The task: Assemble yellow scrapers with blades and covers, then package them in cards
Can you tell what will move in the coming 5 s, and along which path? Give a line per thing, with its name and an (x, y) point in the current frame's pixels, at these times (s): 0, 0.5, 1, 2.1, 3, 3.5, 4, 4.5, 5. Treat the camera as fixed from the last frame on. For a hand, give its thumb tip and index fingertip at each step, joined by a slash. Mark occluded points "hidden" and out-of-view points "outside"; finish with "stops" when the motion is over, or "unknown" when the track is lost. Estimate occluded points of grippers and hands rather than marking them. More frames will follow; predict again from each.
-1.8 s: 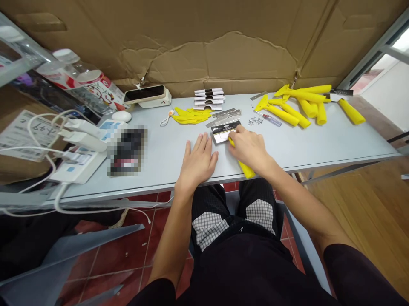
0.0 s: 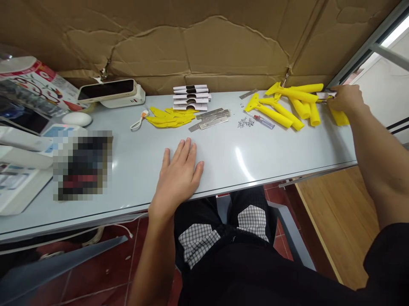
yellow scraper handle: (292, 94) (292, 92) (253, 100) (221, 122) (209, 152) (211, 153) (210, 156) stops
yellow scraper handle: (269, 111) (269, 111) (250, 117) (237, 125) (241, 125) (286, 96) (286, 98) stops
left hand: (201, 162)/(196, 145) (201, 161)/(195, 144) (200, 153)/(197, 139) (212, 110)/(201, 105) (190, 130)/(191, 131) (190, 130)/(193, 131) (190, 132)/(192, 135) (197, 132)/(194, 135) (196, 133)/(193, 136)

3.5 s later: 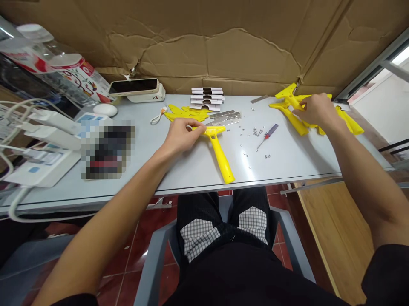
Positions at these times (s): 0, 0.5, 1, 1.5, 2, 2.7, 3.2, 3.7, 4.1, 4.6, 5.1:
small purple screwdriver: (268, 135) (268, 135) (268, 135) (268, 135) (268, 135) (268, 133) (268, 132) (256, 158) (247, 135) (246, 128) (266, 109)

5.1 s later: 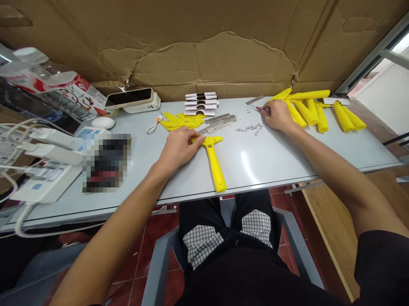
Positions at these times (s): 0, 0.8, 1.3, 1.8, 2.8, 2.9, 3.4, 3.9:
yellow scraper handle: (213, 161) (215, 162) (234, 160) (229, 160) (229, 161) stops
steel scraper blade: hidden hidden hidden hidden hidden (219, 124) (219, 127) (219, 111)
left hand: (203, 137)/(201, 139) (205, 144)/(204, 139) (221, 142)/(221, 139) (223, 138)/(220, 133) (224, 137)/(223, 136) stops
right hand: (264, 111)/(261, 111) (263, 108)/(257, 105) (232, 132)/(229, 132) (228, 135)/(229, 136) (237, 135)/(240, 138) (240, 122)/(240, 124) (230, 125)/(227, 125) (228, 122)/(235, 120)

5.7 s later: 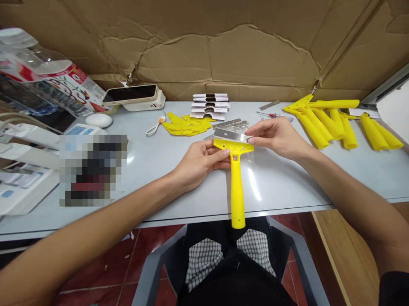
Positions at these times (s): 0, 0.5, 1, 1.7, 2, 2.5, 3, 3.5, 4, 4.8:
yellow scraper handle: (236, 180) (236, 181) (237, 182) (232, 185) (234, 184) (238, 182) (241, 179) (242, 177) (242, 178) (244, 174)
steel scraper blade: (231, 136) (232, 136) (230, 142) (227, 143) (227, 144) (228, 142) (230, 140) (231, 139) (231, 139) (234, 136)
left hand: (236, 150)/(235, 145) (236, 150)/(235, 145) (237, 150)/(233, 146) (228, 142)/(229, 150) (226, 143)/(227, 150) (224, 145)/(228, 148) (221, 142)/(219, 144) (222, 142)/(220, 146) (224, 142)/(222, 145) (174, 133)/(181, 128)
right hand: (243, 145)/(246, 137) (244, 142)/(246, 136) (240, 144)/(242, 142) (236, 150)/(242, 146) (237, 151)/(241, 146) (242, 145)/(242, 139) (243, 143)/(244, 139) (241, 139)/(245, 135) (242, 141)/(246, 137) (246, 138)/(250, 133)

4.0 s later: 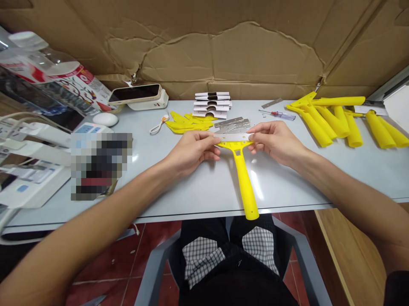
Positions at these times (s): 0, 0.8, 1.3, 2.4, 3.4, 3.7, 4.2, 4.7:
steel scraper blade: (233, 137) (235, 133) (236, 134) (234, 136) (242, 137) (244, 137) (239, 136) (234, 134)
yellow plastic blade cover: hidden (186, 125) hidden (219, 125) (232, 132) (233, 134) (234, 141) (237, 143)
left hand: (225, 140)/(223, 143) (177, 132)/(183, 127) unknown

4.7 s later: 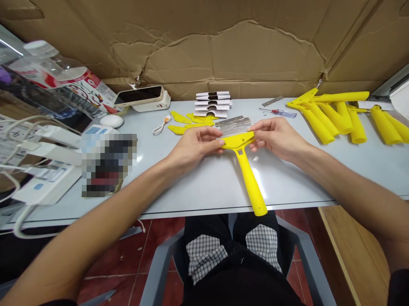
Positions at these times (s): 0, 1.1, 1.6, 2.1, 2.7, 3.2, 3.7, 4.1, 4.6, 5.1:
yellow scraper handle: (248, 175) (248, 174) (247, 174) (246, 179) (243, 178) (240, 178) (238, 177) (239, 178) (245, 182) (250, 184)
steel scraper blade: (234, 133) (232, 133) (231, 134) (235, 139) (234, 138) (235, 140) (233, 139) (233, 139) (239, 143) (233, 143)
yellow plastic blade cover: (237, 141) (236, 141) (235, 141) (237, 146) (236, 145) (235, 146) (234, 145) (234, 145) (240, 149) (237, 151)
single small screw: hidden hidden hidden hidden hidden hidden hidden (277, 130) (261, 131) (237, 146)
left hand: (229, 143)/(221, 137) (229, 140)/(224, 145) (225, 140)/(224, 145) (227, 144)/(225, 150) (223, 144)/(224, 149) (222, 144)/(222, 150) (221, 142)/(221, 149) (221, 143)/(221, 149) (228, 146)/(228, 152) (233, 146)/(233, 154)
right hand: (246, 136)/(248, 133) (243, 136)/(249, 132) (243, 136)/(247, 132) (244, 146)/(249, 139) (250, 132)/(255, 131) (290, 127)/(291, 130) (281, 130)/(281, 133) (279, 133)/(280, 135) (263, 133)/(265, 134) (238, 148)/(242, 150)

